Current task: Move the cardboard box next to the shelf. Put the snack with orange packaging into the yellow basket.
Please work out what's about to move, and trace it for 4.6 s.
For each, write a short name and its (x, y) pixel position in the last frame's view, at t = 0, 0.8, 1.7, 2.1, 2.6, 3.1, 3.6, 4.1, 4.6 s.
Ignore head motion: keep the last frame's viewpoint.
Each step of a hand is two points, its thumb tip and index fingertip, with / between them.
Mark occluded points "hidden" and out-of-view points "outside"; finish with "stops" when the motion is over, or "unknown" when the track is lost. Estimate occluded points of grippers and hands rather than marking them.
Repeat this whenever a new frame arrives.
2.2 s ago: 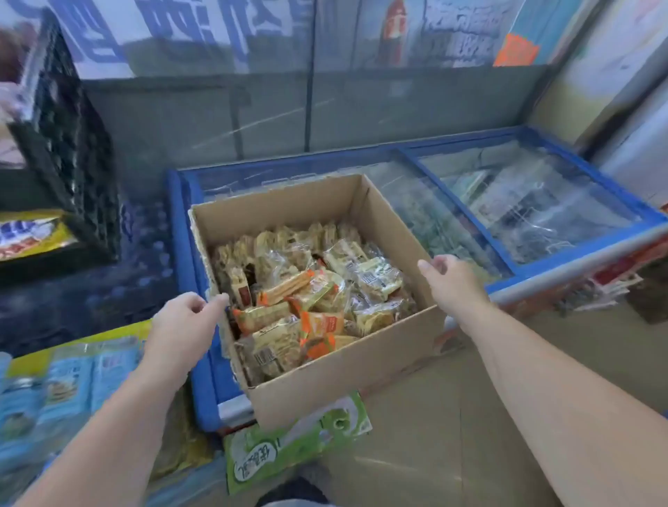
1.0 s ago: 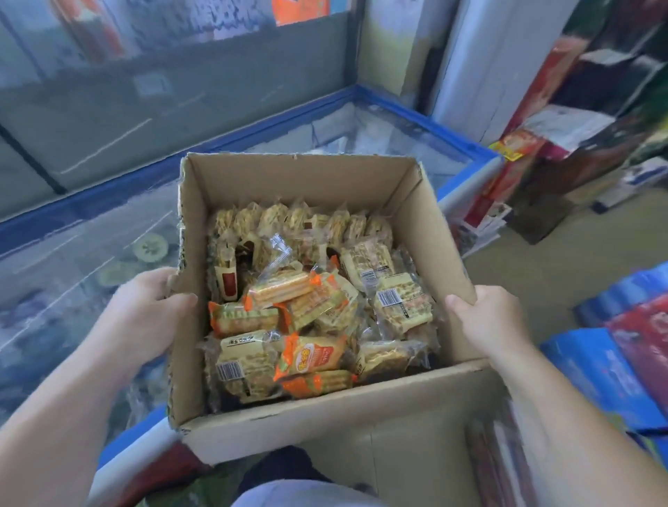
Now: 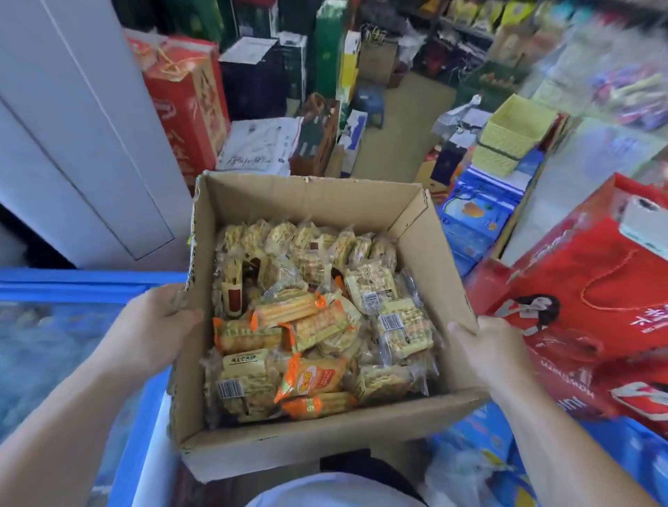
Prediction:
open cardboard box of snacks: (322, 319) (376, 125) (432, 53) (470, 56) (504, 82) (518, 91) (525, 90) stops
bunch of orange snack packets: (287, 319) (287, 319) (287, 319) (287, 319) (287, 319) (287, 319) (287, 319) (531, 76) (529, 80)
pair of orange snack packets: (315, 387) (315, 387) (315, 387) (315, 387) (315, 387) (315, 387) (315, 387) (519, 56) (520, 55)
left hand: (197, 317)/(192, 325) (321, 98)/(318, 101) (400, 23)/(402, 21) (448, 22)/(447, 21) (501, 44)/(498, 42) (527, 58)/(523, 57) (546, 58)/(551, 54) (522, 74)/(538, 83) (522, 81)/(529, 84)
right hand: (453, 322)/(476, 345) (448, 131)/(455, 137) (484, 59)/(488, 63) (511, 58)/(509, 69) (523, 90)/(516, 91) (524, 94)/(517, 91) (515, 91)/(508, 88) (522, 54)/(521, 65) (511, 56)/(519, 58)

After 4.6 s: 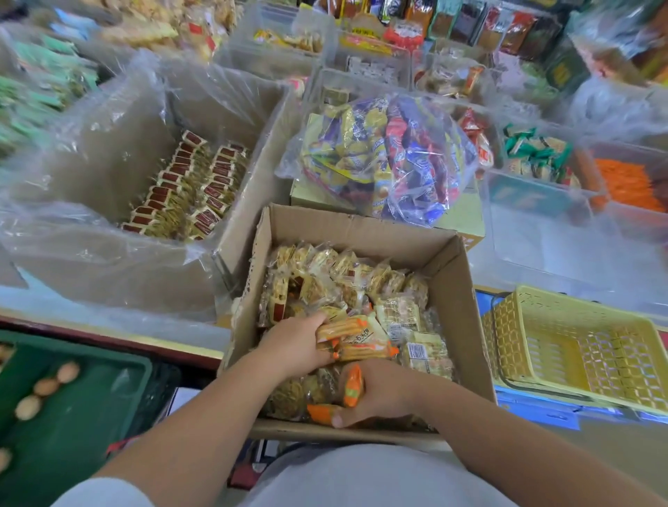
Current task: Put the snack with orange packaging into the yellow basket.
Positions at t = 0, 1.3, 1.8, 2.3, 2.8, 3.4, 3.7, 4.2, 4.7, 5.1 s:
bunch of orange snack packets: (344, 338) (354, 282) (323, 354) (446, 362) (597, 324) (551, 352) (541, 360) stops
pair of orange snack packets: (344, 397) (409, 354) (305, 394) (520, 322) (506, 357) (558, 362) stops
left hand: (335, 355)/(329, 332) (361, 301)/(340, 271) (332, 355)/(299, 356) (461, 367)/(437, 372) (586, 342)/(575, 307) (559, 371)/(530, 317) (595, 353)/(569, 321) (346, 350)/(309, 313) (341, 334)/(308, 284) (356, 320)/(345, 270)
right hand: (327, 425)/(325, 394) (413, 367)/(415, 367) (358, 413)/(371, 394) (568, 340)/(568, 328) (556, 364)/(549, 349) (626, 375)/(616, 371) (602, 350)/(598, 348) (447, 345)/(432, 325) (337, 367)/(331, 326) (388, 409)/(383, 388)

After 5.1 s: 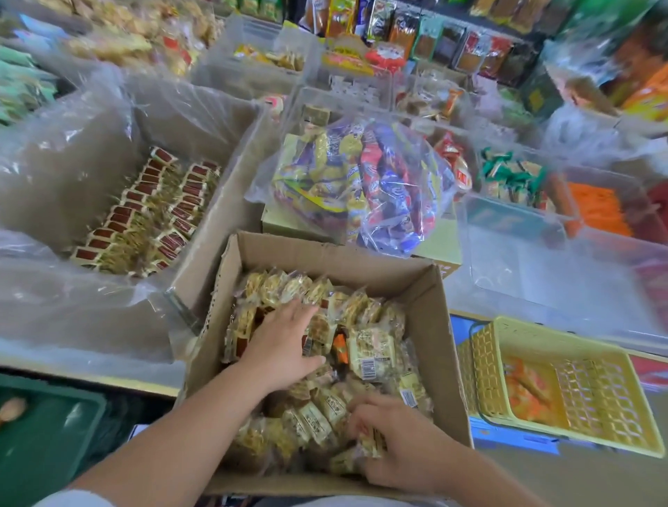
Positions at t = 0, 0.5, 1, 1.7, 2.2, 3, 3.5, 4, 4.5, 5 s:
single orange snack packet: (341, 348) (341, 345) (368, 350) (414, 359) (399, 363) (393, 364) (395, 360) (400, 367) (406, 382) (450, 378)
handful of orange snack packets: hidden hidden (282, 331) (282, 331) (298, 329) (307, 336) (306, 336) (307, 343) (325, 336) (378, 320)
left hand: (327, 356)/(317, 300) (328, 379)/(319, 333) (309, 419)/(298, 395) (378, 366)/(380, 353) (284, 345)/(287, 322) (311, 334)/(291, 338) (295, 356)/(301, 364) (310, 368)/(304, 339) (314, 366)/(315, 314) (383, 351)/(364, 306)
right hand: (356, 463)/(353, 436) (333, 353)/(336, 334) (349, 353)/(336, 342) (417, 363)/(420, 346) (400, 369)/(404, 350) (396, 369)/(402, 349) (398, 364)/(403, 346) (400, 372)/(404, 353) (407, 386)/(409, 368) (463, 380)/(452, 359)

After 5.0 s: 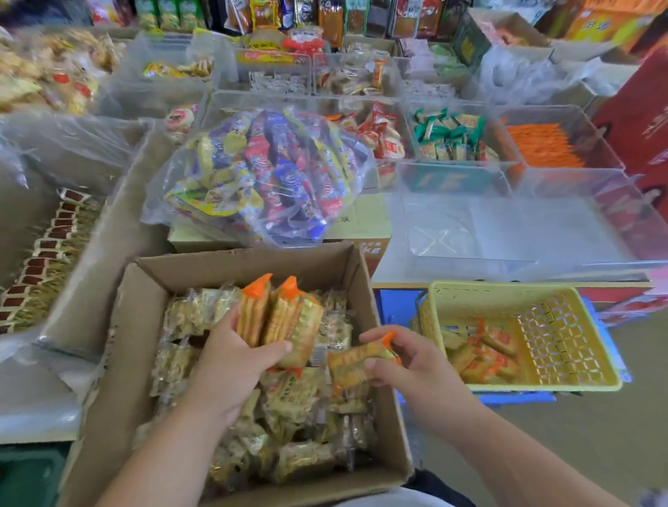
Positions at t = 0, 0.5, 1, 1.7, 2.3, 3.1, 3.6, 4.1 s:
single orange snack packet: (362, 363) (540, 344) (510, 339) (530, 341) hidden hidden hidden hidden
handful of orange snack packets: (279, 319) (389, 354) (483, 323) (486, 329) (465, 336) stops
bunch of beige cracker packets: hidden hidden hidden hidden (241, 308) (228, 315) (232, 323) (286, 334)
left hand: (294, 349)/(273, 307) (424, 379)/(396, 362) (505, 348)/(506, 307) (510, 336)/(490, 304) (240, 368)/(206, 341) (228, 390)/(210, 351) (225, 390)/(212, 359) (215, 368)/(211, 343)
right hand: (367, 363)/(361, 343) (536, 347)/(532, 324) (521, 341)/(504, 327) (547, 352)/(539, 333) (374, 353)/(359, 327) (228, 351)/(206, 283) (225, 353)/(214, 302) (268, 377)/(256, 309)

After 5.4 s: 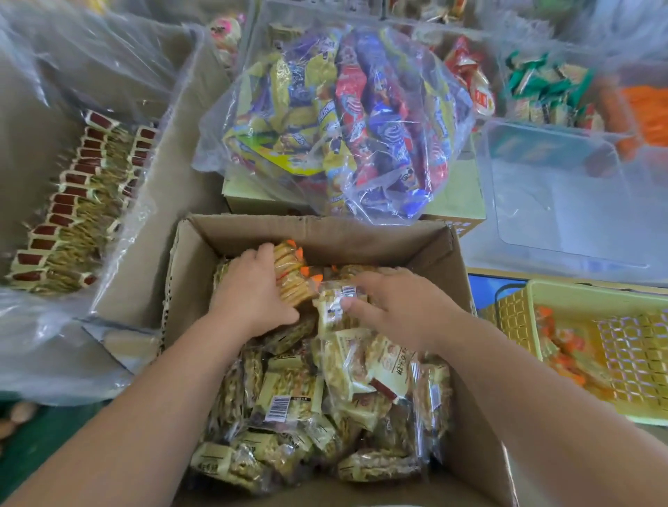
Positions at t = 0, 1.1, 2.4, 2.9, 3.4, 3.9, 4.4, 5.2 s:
stack of orange snack packets: (294, 274) (254, 307) (245, 310) (247, 309) (299, 332) (506, 369) (576, 377) (587, 357)
few orange snack packets: (350, 273) (319, 274) (316, 275) (317, 289) (442, 314) (655, 351) (584, 350) (661, 359)
left hand: (295, 315)/(272, 251) (287, 319)/(249, 294) (267, 320)/(246, 293) (269, 321)/(247, 291) (335, 371)/(311, 317) (591, 417)/(559, 359) outside/(617, 362) (657, 382)/(604, 312)
right hand: (341, 296)/(347, 281) (336, 280)/(330, 267) (310, 290)/(319, 270) (301, 298)/(322, 296) (436, 329)/(434, 312) (650, 357)/outside (596, 371)/(578, 338) (661, 376)/(641, 345)

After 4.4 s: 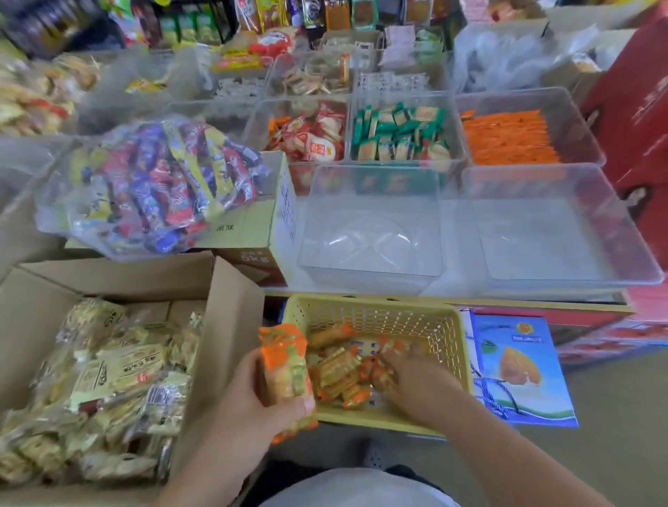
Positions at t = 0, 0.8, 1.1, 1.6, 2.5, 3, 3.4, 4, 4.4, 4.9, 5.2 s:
stack of orange snack packets: (287, 378) (390, 371) (336, 368) stops
few orange snack packets: (388, 364) (431, 367) hidden hidden hidden hidden hidden hidden hidden hidden hidden
bunch of beige cracker packets: (117, 373) (117, 373) (117, 373) (117, 373) (138, 352) hidden hidden hidden hidden hidden hidden
left hand: (316, 417)/(292, 358) (407, 387)/(384, 322) (255, 370)/(244, 332) (52, 419)/(51, 367) (118, 411)/(131, 338) (77, 305)/(63, 282) (72, 362)/(55, 307) (103, 368)/(107, 324) (33, 333)/(21, 296) (41, 315)/(8, 272) (57, 345)/(53, 337)
right hand: (384, 383)/(384, 352) (419, 382)/(422, 354) (335, 365)/(342, 343) (68, 428)/(109, 370) (127, 349)/(211, 340) (119, 336)/(206, 336) (129, 295)/(141, 311) (120, 351)/(147, 336) (66, 387)/(99, 358) (106, 399)/(135, 367) (99, 406)/(116, 372)

